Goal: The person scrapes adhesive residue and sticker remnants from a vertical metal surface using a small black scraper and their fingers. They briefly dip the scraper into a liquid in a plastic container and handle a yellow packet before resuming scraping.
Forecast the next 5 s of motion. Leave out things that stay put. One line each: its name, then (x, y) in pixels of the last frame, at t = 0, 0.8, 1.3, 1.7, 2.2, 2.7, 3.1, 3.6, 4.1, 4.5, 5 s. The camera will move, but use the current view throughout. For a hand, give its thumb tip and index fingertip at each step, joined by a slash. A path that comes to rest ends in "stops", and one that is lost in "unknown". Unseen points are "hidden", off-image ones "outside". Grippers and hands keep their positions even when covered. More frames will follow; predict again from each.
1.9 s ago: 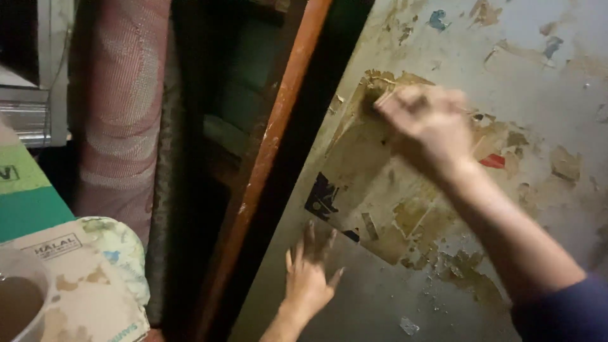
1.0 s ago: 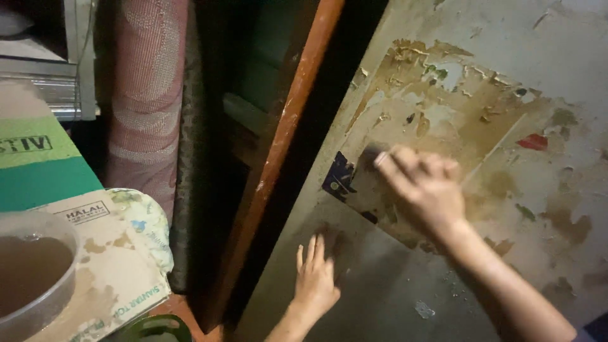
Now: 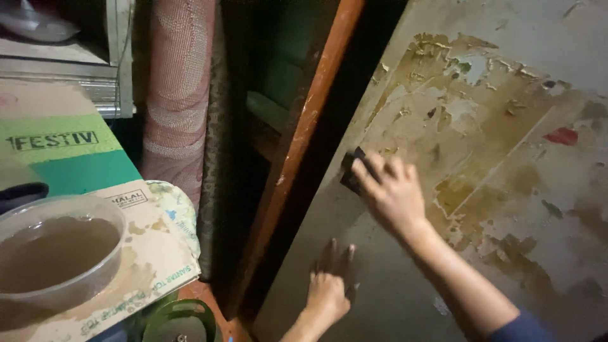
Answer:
small black scrub brush: (359, 165) (435, 219) (279, 224) (129, 215) (76, 233) (63, 205) (77, 203) (55, 196) (98, 190) (98, 210) hidden
yellow dish soap packet: hidden outside outside outside outside outside outside outside outside outside (2, 248)
left hand: (352, 289)/(349, 247) (325, 316)/(324, 314) outside outside outside outside outside outside outside outside outside
right hand: (371, 188)/(355, 166) (439, 244)/(432, 221) (286, 241)/(279, 211) (135, 239)/(124, 196) (49, 256)/(62, 231) (82, 202)/(60, 179) (87, 197)/(69, 181) (81, 200)/(60, 173) (105, 171)/(78, 139) (49, 157)/(38, 167) (44, 172)/(45, 175)

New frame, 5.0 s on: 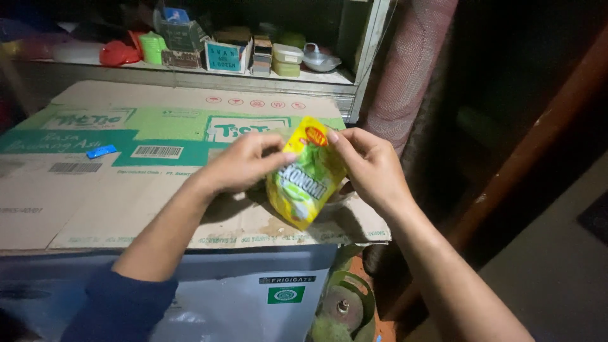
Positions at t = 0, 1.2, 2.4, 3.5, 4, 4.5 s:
small black scrub brush: hidden hidden (366, 188) (340, 203) stops
yellow dish soap packet: (306, 174) (403, 158) (299, 146) (338, 156) (346, 166) (345, 166)
round clear plastic container: (340, 193) (308, 171) hidden (307, 178) stops
left hand: (296, 166)/(291, 170) (315, 181)/(314, 138) (293, 158)/(285, 142) (343, 130)/(337, 134) (365, 139)/(340, 132) (366, 137)/(342, 135)
right hand: (327, 141)/(325, 144) (431, 120)/(426, 130) (370, 176)/(359, 176) (352, 176)/(358, 177) (330, 160)/(329, 147) (334, 173)/(337, 158)

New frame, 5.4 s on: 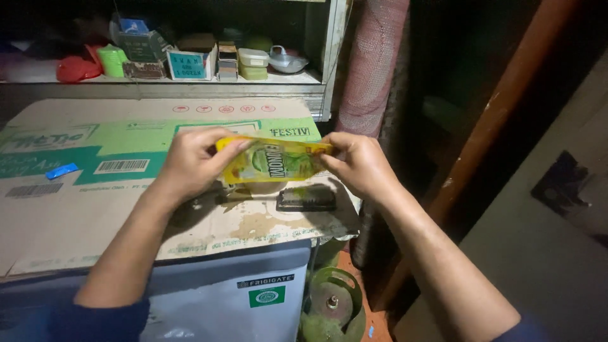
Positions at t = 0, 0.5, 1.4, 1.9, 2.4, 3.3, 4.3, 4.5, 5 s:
small black scrub brush: (306, 199) (306, 199) (339, 183) (541, 196) outside outside outside outside outside
yellow dish soap packet: (271, 160) (226, 170) (173, 201) hidden hidden hidden hidden hidden hidden
left hand: (245, 146)/(243, 147) (238, 155)/(234, 158) (239, 215)/(228, 195) (537, 200)/(523, 176) outside outside outside outside outside
right hand: (320, 162)/(313, 153) (296, 166)/(291, 140) (358, 194)/(356, 175) (570, 212)/(566, 197) outside outside outside outside outside

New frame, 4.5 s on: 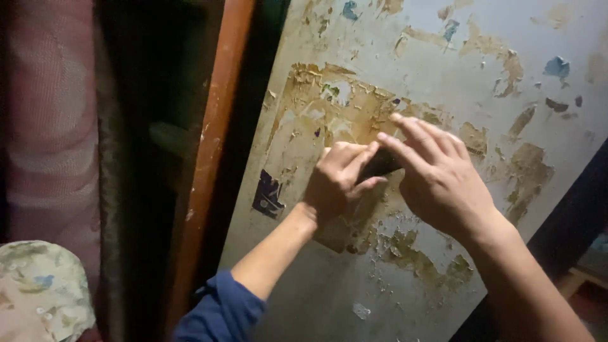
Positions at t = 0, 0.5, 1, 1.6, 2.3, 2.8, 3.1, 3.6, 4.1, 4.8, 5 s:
small black scrub brush: (380, 163) (357, 199) (398, 223) (410, 301) (525, 221) (582, 84) (460, 101) (395, 97) (342, 92) (240, 194) (280, 73)
left hand: (385, 183)/(375, 148) (345, 219)/(344, 206) (328, 212)/(327, 188) (329, 211)/(327, 189) (329, 213)/(327, 190) (327, 217)/(325, 192) (321, 224)/(321, 201) (301, 250)/(300, 225) (291, 275)/(286, 251) (284, 280)/(269, 273) (275, 271)/(263, 246)
right hand: (405, 176)/(381, 138) (366, 223)/(346, 200) (414, 229)/(403, 208) (436, 305)/(409, 293) (517, 234)/(509, 223) (560, 108)/(566, 81) (466, 103)/(464, 97) (394, 105)/(382, 104) (341, 103)/(330, 96) (257, 196)/(235, 183) (295, 95)/(263, 78)

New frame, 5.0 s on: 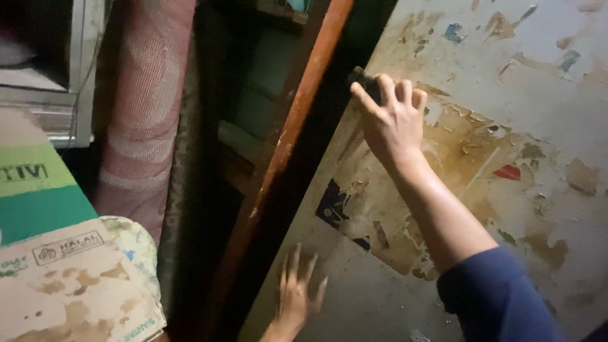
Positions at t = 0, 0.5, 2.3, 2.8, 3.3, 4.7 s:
small black scrub brush: (369, 85) (397, 40) (434, 12) (391, 116) (354, 199) outside
left hand: (325, 279)/(316, 252) (328, 285)/(312, 253) (322, 287)/(308, 258) (340, 183)/(337, 166) (342, 145)/(353, 129) (412, 227)/(428, 207)
right hand: (375, 108)/(347, 89) (404, 66)/(373, 43) (433, 29)/(413, 11) (414, 134)/(387, 113) (377, 200)/(351, 190) outside

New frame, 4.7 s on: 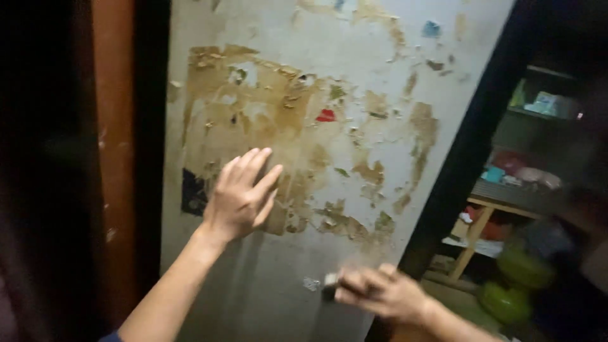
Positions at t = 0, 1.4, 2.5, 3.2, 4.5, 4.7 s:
small black scrub brush: (338, 287) (368, 293) (288, 280) (265, 198) (183, 164) (170, 223)
left hand: (273, 191)/(280, 168) (307, 208)/(316, 187) (276, 216)/(287, 200) (230, 205)/(233, 189) (156, 210)/(152, 198) (155, 217)/(152, 217)
right hand: (355, 291)/(340, 281) (387, 284)/(372, 288) (308, 286)/(292, 281) (279, 219)/(260, 210) (195, 184)/(175, 174) (181, 231)/(173, 228)

